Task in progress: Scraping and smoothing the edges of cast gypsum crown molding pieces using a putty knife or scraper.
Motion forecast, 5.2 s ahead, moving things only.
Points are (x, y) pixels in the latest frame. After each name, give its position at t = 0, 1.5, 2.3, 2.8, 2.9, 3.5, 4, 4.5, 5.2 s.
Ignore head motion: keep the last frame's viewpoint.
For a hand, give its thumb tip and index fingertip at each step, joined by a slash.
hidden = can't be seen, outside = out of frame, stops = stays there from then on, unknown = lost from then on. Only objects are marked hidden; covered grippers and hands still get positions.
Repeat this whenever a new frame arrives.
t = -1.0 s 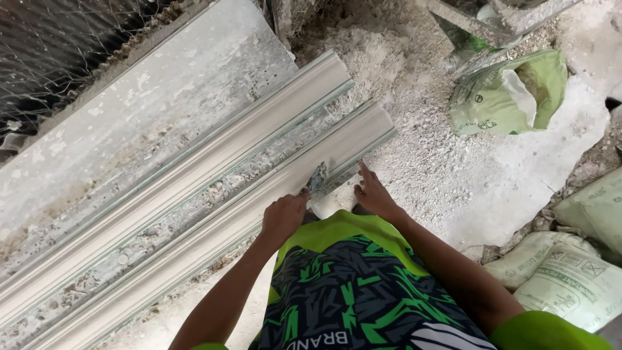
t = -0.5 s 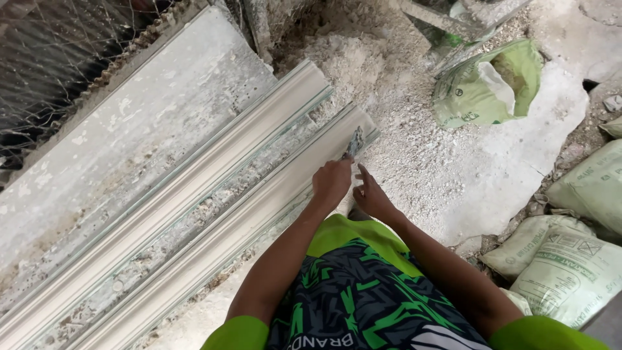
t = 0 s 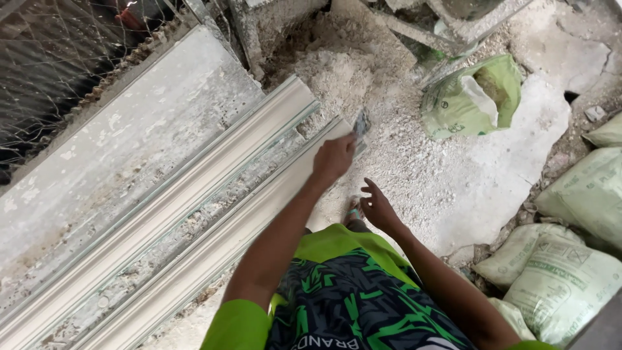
metal putty knife: (358, 129) (239, 101) (237, 315) outside outside outside outside outside outside
left hand: (355, 143)/(357, 135) (234, 109)/(236, 119) (260, 322)/(242, 330) outside outside outside outside outside outside
right hand: (361, 201)/(365, 179) (368, 188)/(364, 176) (317, 252)/(319, 241) outside outside outside outside outside outside

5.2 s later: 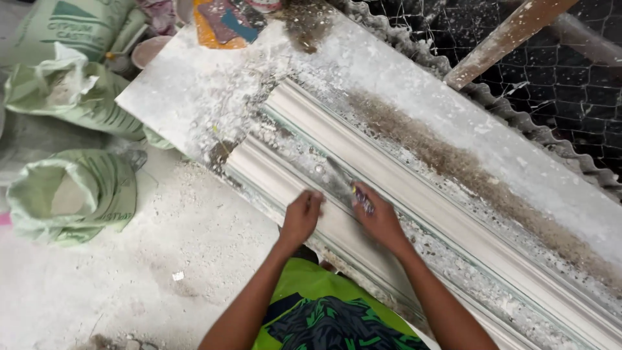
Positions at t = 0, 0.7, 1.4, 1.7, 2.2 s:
metal putty knife: (350, 184) (376, 150) (344, 126) (295, 92) (349, 112)
left hand: (319, 195)/(321, 197) (358, 144)/(362, 138) (326, 128)/(327, 121) (282, 97)/(286, 90) (312, 118)/(306, 98)
right hand: (355, 204)/(356, 181) (382, 163)/(382, 148) (347, 136)/(348, 125) (302, 103)/(302, 93) (354, 120)/(354, 122)

